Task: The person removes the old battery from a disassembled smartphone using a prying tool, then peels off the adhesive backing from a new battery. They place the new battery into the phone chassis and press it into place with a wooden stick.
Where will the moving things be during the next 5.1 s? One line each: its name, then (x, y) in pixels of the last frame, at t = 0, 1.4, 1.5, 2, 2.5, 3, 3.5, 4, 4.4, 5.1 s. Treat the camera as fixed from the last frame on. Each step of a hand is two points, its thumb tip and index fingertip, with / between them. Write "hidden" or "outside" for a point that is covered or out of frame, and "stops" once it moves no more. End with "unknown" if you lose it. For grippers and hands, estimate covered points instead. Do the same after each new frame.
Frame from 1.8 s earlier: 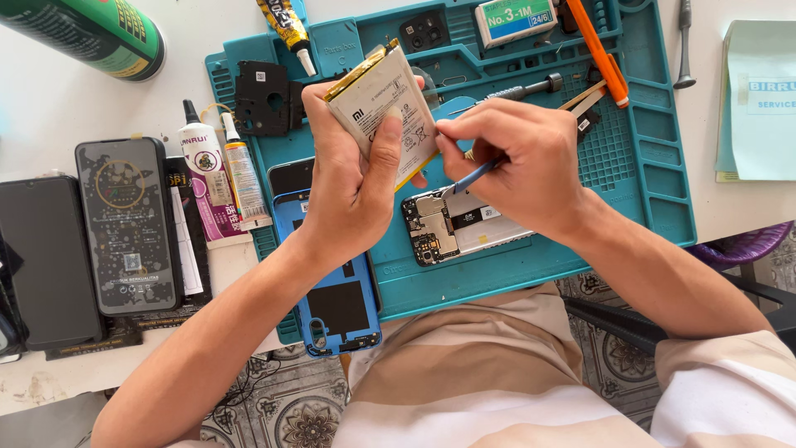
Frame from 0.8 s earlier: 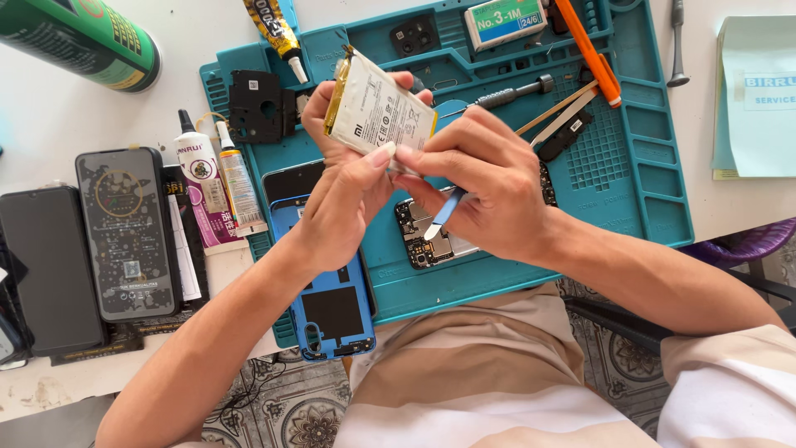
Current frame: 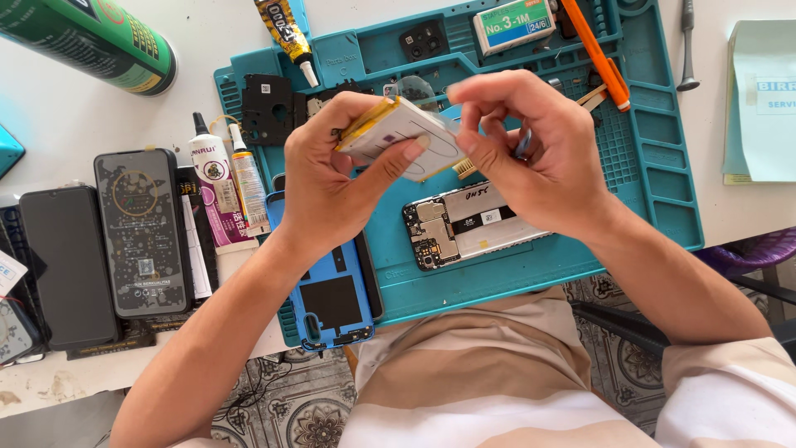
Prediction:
white phone battery with yellow edges: (404, 137) (426, 165) (427, 168) (434, 190) (435, 178) (434, 181) (439, 184) (430, 178) (432, 186) (476, 167)
blue-handled prying tool: (522, 141) (527, 126) (529, 186) (523, 247) (493, 216) (482, 246) (500, 249) (483, 228) (478, 234) (584, 216)
left hand: (419, 151)/(403, 119) (450, 163)/(421, 158) (451, 169)/(426, 163) (460, 191)/(437, 188) (416, 138)/(410, 139) (408, 140)/(408, 149) (417, 141)/(426, 154) (401, 134)/(394, 143) (413, 146)/(402, 150) (415, 150)/(419, 128)
right hand: (462, 141)/(464, 111) (455, 127)/(467, 122) (457, 131)/(468, 126) (482, 164)/(469, 167) (448, 142)/(462, 143) (461, 186)/(453, 163) (468, 186)/(455, 178) (437, 158)/(457, 123) (441, 154)/(449, 153) (508, 172)/(518, 160)

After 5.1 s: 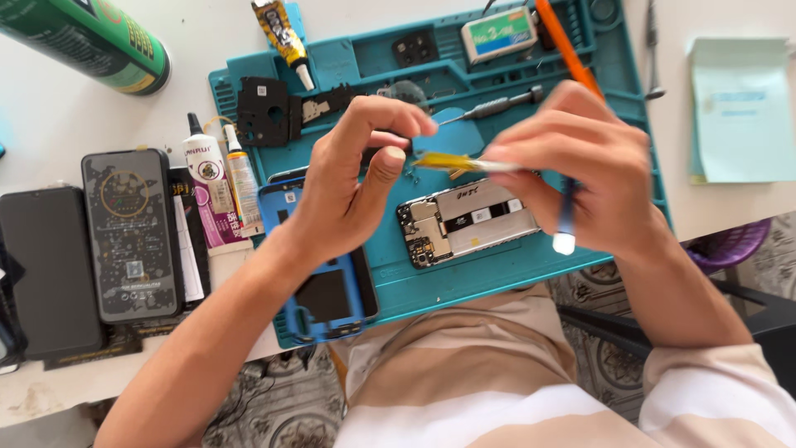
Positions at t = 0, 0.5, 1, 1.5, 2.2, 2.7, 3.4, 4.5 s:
white phone battery with yellow edges: (470, 164) (493, 206) (487, 211) stops
blue-handled prying tool: (567, 214) (531, 274) (553, 211) (629, 131) (571, 227) (580, 230) (587, 229) (580, 238)
wooden toothbrush: (566, 102) (566, 102) (566, 102) (570, 152) (511, 237) (512, 235) (517, 231) (524, 246)
left hand: (409, 150)/(412, 130) (430, 166)/(423, 162) (440, 222)/(437, 202) (445, 246)/(444, 208) (418, 207)/(444, 202) (417, 212)/(441, 213) (416, 235)/(440, 229) (412, 235)/(438, 231)
right hand: (495, 174)/(505, 162) (512, 237)/(495, 222) (525, 174)/(509, 155) (602, 123)/(598, 126) (556, 192)/(581, 209) (559, 185)/(581, 201) (560, 188)/(575, 202) (529, 229)/(568, 210)

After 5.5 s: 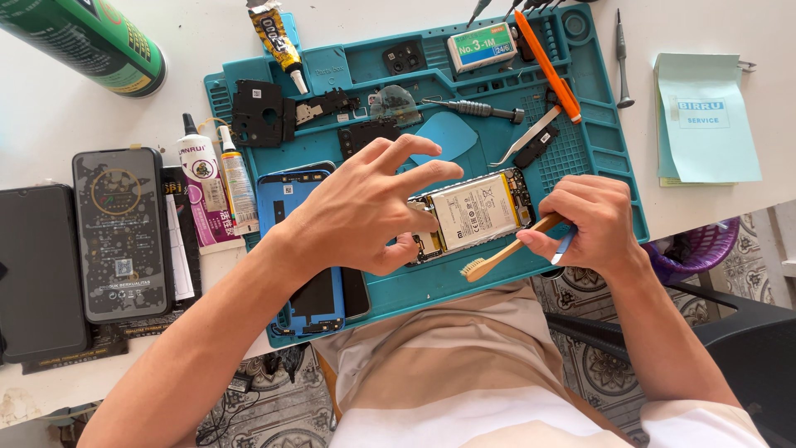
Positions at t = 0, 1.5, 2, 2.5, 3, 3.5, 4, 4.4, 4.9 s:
blue-handled prying tool: (563, 245) (565, 239) (564, 239) (582, 236) (501, 247) (519, 236) (465, 242) (486, 262) (482, 274)
wooden toothbrush: (511, 249) (507, 237) (508, 237) (523, 217) (438, 231) (474, 208) (424, 228) (434, 260) (431, 274)
left hand: (403, 240)/(425, 235) (357, 139)/(383, 132) (365, 178)/(358, 175) (407, 178)/(396, 171) (429, 215)/(434, 198) (434, 270)/(430, 226) (431, 275)/(414, 236) (424, 267)/(427, 233) (425, 268)/(426, 233)
right hand: (514, 231)/(551, 218) (516, 220)/(553, 210) (518, 213)/(550, 210) (512, 221)/(535, 197) (452, 213)/(452, 199) (481, 204)/(479, 196) (435, 212)/(438, 194) (450, 240)/(449, 217) (440, 252)/(440, 232)

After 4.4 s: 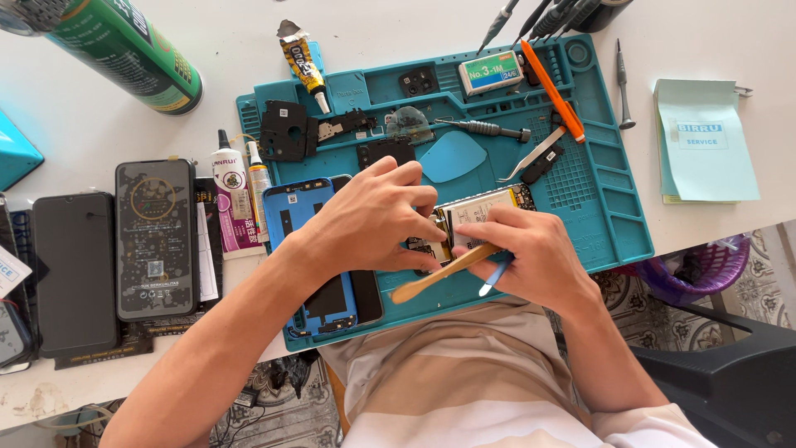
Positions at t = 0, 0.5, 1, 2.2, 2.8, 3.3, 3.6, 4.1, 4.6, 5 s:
blue-handled prying tool: (495, 275) (491, 287) (489, 292) (496, 307) (489, 306) (486, 300) (490, 302) (490, 299) (489, 266) (491, 258)
wooden toothbrush: (444, 273) (441, 287) (443, 297) (454, 317) (451, 317) (446, 309) (449, 312) (449, 311) (457, 271) (455, 265)
left hand: (434, 278)/(438, 246) (435, 280)/(437, 246) (439, 283)/(430, 245) (439, 287)/(445, 246) (440, 282)/(438, 243) (438, 282)/(436, 242) (437, 286)/(426, 246) (445, 284)/(406, 249) (428, 250)/(414, 215) (414, 197)/(429, 187)
right hand: (460, 253)/(459, 231) (450, 265)/(450, 245) (452, 270)/(454, 254) (456, 275)/(461, 259) (450, 276)/(454, 260) (447, 269)/(454, 257) (449, 271)/(454, 257) (450, 270)/(456, 257) (461, 246)/(456, 216) (461, 238)/(450, 215)

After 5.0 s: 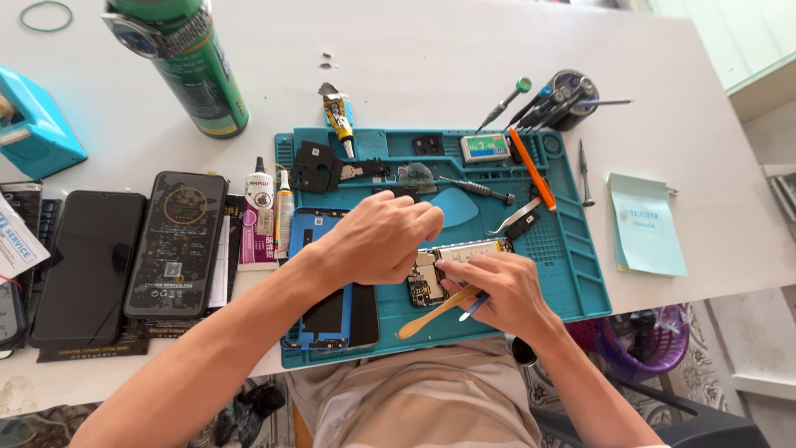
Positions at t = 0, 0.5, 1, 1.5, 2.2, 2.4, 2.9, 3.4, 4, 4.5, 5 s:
blue-handled prying tool: (473, 307) (455, 317) (544, 273) (529, 300) (545, 294) (549, 282) (549, 311) (549, 344) (519, 336) (516, 332) (508, 343)
wooden toothbrush: (439, 311) (423, 312) (494, 263) (475, 284) (492, 290) (492, 263) (536, 286) (507, 339) (480, 338) (479, 335) (467, 339)
left hand: (407, 244)/(422, 236) (408, 245)/(423, 239) (412, 258)/(431, 268) (406, 259)/(435, 257) (412, 269)/(436, 277) (411, 274)/(440, 275) (408, 291)/(444, 281) (412, 304)/(447, 297) (417, 302)/(442, 300) (417, 301)/(443, 299) (421, 320)/(451, 311)
right hand: (446, 287)/(439, 264) (440, 286)/(439, 267) (510, 270)/(526, 265) (503, 280)/(520, 283) (508, 291)/(519, 292) (515, 275)/(527, 276) (544, 294)/(554, 289) (516, 331)/(513, 286) (484, 331)/(485, 291) (480, 330)/(488, 294) (485, 332)/(470, 297)

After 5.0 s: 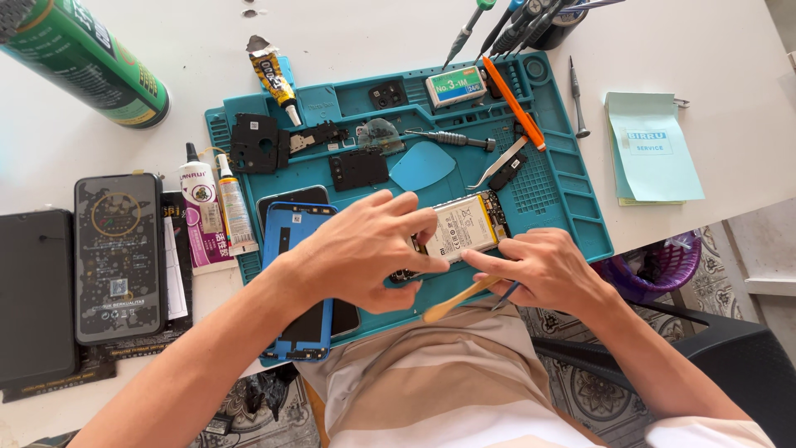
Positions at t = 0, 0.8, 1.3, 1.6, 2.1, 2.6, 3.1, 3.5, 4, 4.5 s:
blue-handled prying tool: (507, 294) (512, 300) (511, 285) (508, 270) (505, 265) (503, 267) (507, 266) (507, 266) (509, 261) (513, 298)
wooden toothbrush: (465, 295) (475, 304) (481, 291) (473, 274) (469, 268) (467, 270) (469, 269) (468, 269) (473, 262) (476, 294)
left hand: (411, 287)/(441, 273) (413, 287)/(439, 268) (411, 282)/(437, 269) (411, 281)/(438, 266) (410, 270)/(409, 255) (406, 269)/(399, 253) (400, 267)/(396, 241) (399, 266)/(382, 241) (416, 260)/(390, 246) (412, 267)/(393, 247)
right hand: (483, 284)/(462, 253) (482, 265)/(480, 247) (475, 272)/(490, 216) (465, 272)/(483, 196) (467, 271)/(479, 196) (470, 269)/(479, 203) (472, 270)/(480, 204) (472, 268)/(480, 203) (478, 264)/(483, 199) (477, 290)/(490, 239)

